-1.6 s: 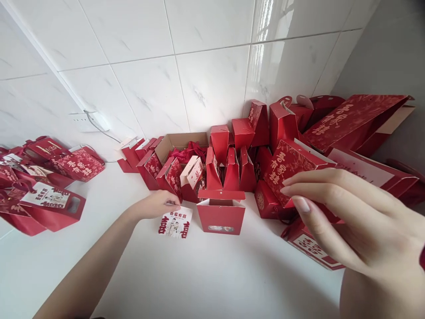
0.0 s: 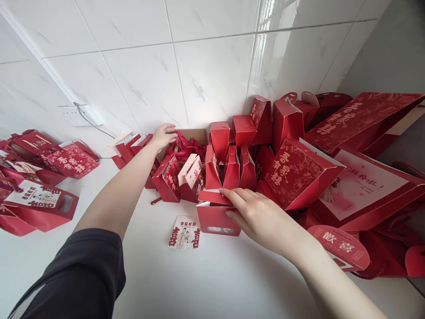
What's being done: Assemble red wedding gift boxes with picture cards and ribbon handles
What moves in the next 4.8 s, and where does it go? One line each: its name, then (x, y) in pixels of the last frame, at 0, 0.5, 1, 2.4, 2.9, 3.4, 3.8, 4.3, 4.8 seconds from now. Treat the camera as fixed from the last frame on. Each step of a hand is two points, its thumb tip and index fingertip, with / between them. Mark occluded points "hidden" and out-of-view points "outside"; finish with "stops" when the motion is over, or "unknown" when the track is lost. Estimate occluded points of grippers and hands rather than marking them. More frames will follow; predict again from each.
left hand: (178, 138)/(177, 130) (187, 158)/(185, 155) (185, 148)/(181, 147) (204, 156)/(199, 154) unknown

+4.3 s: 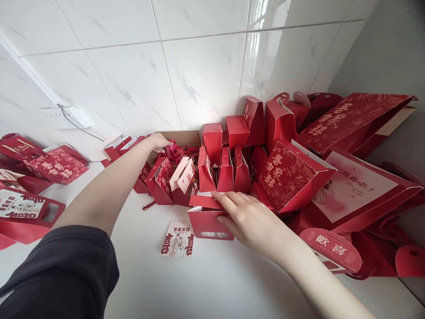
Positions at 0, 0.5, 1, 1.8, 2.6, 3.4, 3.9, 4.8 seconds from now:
red ribbon handle with flower-shaped end: hidden hidden hidden hidden (210, 213) (221, 253) (214, 235) (227, 232)
left hand: (176, 146)/(169, 145) (184, 158)/(186, 153) (186, 145)/(180, 148) (174, 124)/(174, 124) (211, 183)/(206, 194) (228, 224)/(219, 235) (219, 203)/(206, 216) (222, 202)/(213, 215)
right hand: (223, 215)/(214, 196) (223, 216)/(214, 196) (223, 215)/(214, 196) (223, 217)/(214, 197) (241, 196)/(228, 180) (234, 224)/(235, 233) (228, 214)/(227, 206) (235, 205)/(230, 206)

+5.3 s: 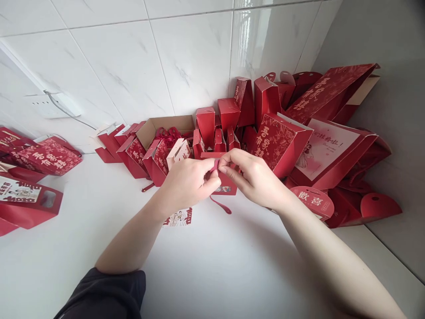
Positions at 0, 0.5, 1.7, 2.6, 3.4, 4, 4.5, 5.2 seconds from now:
red ribbon handle with flower-shaped end: (212, 198) (203, 199) (204, 197) (205, 195) (219, 177) (216, 184) (214, 169) (218, 169)
left hand: (211, 173)/(203, 181) (211, 171)/(199, 185) (211, 167)/(198, 179) (211, 164)/(199, 180) (216, 157)/(212, 172) (215, 162)/(208, 177) (216, 166)/(209, 180) (211, 169)/(208, 176)

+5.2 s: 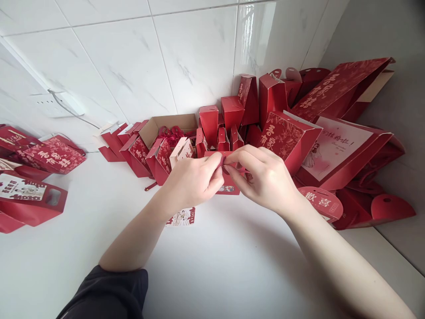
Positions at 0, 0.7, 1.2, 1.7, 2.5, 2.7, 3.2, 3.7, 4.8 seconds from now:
red ribbon handle with flower-shaped end: (222, 168) (223, 172) (223, 175) (222, 170) (221, 166) (222, 163) (220, 168) (241, 191) (225, 173)
left hand: (215, 168)/(212, 175) (211, 172)/(208, 180) (214, 173)/(207, 180) (216, 173)/(206, 181) (219, 167)/(218, 177) (219, 169)/(219, 173) (222, 173)/(217, 168) (228, 181)/(219, 184) (226, 177)/(217, 185)

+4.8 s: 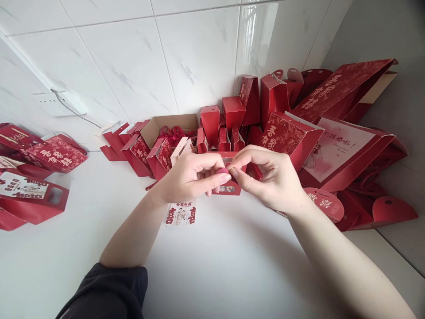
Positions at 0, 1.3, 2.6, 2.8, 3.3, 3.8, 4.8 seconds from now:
red ribbon handle with flower-shaped end: (226, 174) (222, 164) (224, 166) (229, 167) (227, 174) (224, 165) (216, 209)
small gold fastener pin: hidden hidden hidden (227, 160) (226, 163) (228, 168) (232, 180)
left hand: (227, 177)/(218, 185) (219, 167)/(210, 176) (221, 171)/(216, 176) (217, 166)/(222, 169) (226, 169)/(217, 176) (221, 168)/(211, 174) unknown
right hand: (231, 172)/(232, 177) (236, 162)/(235, 157) (231, 168)/(230, 170) (233, 159)/(233, 168) (239, 153)/(236, 153) (231, 163)/(235, 160) (238, 185)/(243, 185)

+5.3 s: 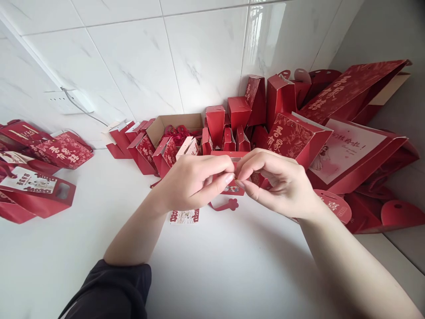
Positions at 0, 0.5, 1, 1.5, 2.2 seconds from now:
small gold fastener pin: (235, 177) (238, 171) (239, 168) (238, 166) (236, 162)
left hand: (225, 176)/(222, 185) (226, 171)/(227, 181) (227, 172)/(229, 178) (224, 169)/(226, 176) (226, 165)/(225, 177)
right hand: (242, 184)/(243, 185) (244, 176)/(242, 172) (245, 171)/(243, 170) (242, 172)/(242, 165) (243, 168)/(233, 162)

